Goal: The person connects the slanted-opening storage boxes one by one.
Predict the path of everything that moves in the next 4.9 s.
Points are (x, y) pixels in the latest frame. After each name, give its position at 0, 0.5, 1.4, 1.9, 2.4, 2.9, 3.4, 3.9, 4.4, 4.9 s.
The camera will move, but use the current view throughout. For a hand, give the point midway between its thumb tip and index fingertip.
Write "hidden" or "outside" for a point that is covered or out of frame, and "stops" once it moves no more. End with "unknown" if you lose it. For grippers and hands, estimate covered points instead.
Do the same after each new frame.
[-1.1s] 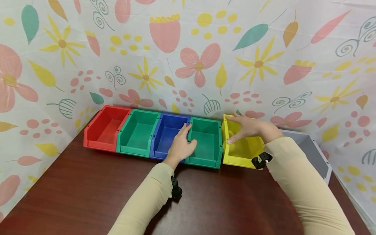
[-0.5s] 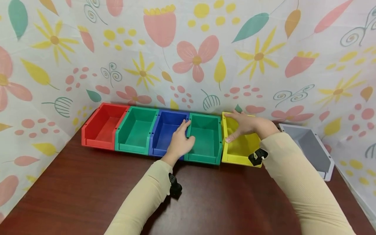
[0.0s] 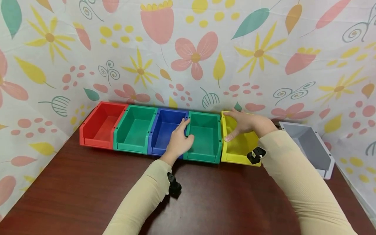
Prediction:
yellow storage box: hidden (241, 141) (240, 146) (232, 144) stops
gray storage box: (307, 149) (307, 149) (307, 149) (307, 149) (307, 149) (307, 149) (301, 153) (292, 150) (280, 144) (275, 141)
left hand: (197, 126) (197, 126) (197, 126) (196, 126) (187, 125) (202, 125) (222, 137) stops

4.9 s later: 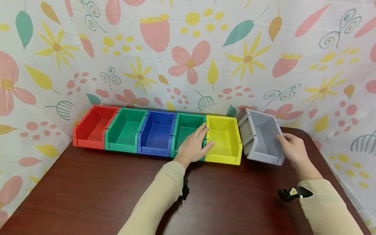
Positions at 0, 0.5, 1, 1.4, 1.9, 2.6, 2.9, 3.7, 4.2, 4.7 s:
yellow storage box: (224, 140) (224, 140) (224, 140) (224, 140) (224, 140) (224, 140) (224, 140) (224, 140) (224, 140) (231, 138)
right hand: (283, 135) (282, 133) (282, 134) (271, 120) (250, 122) (249, 125) (247, 127) unknown

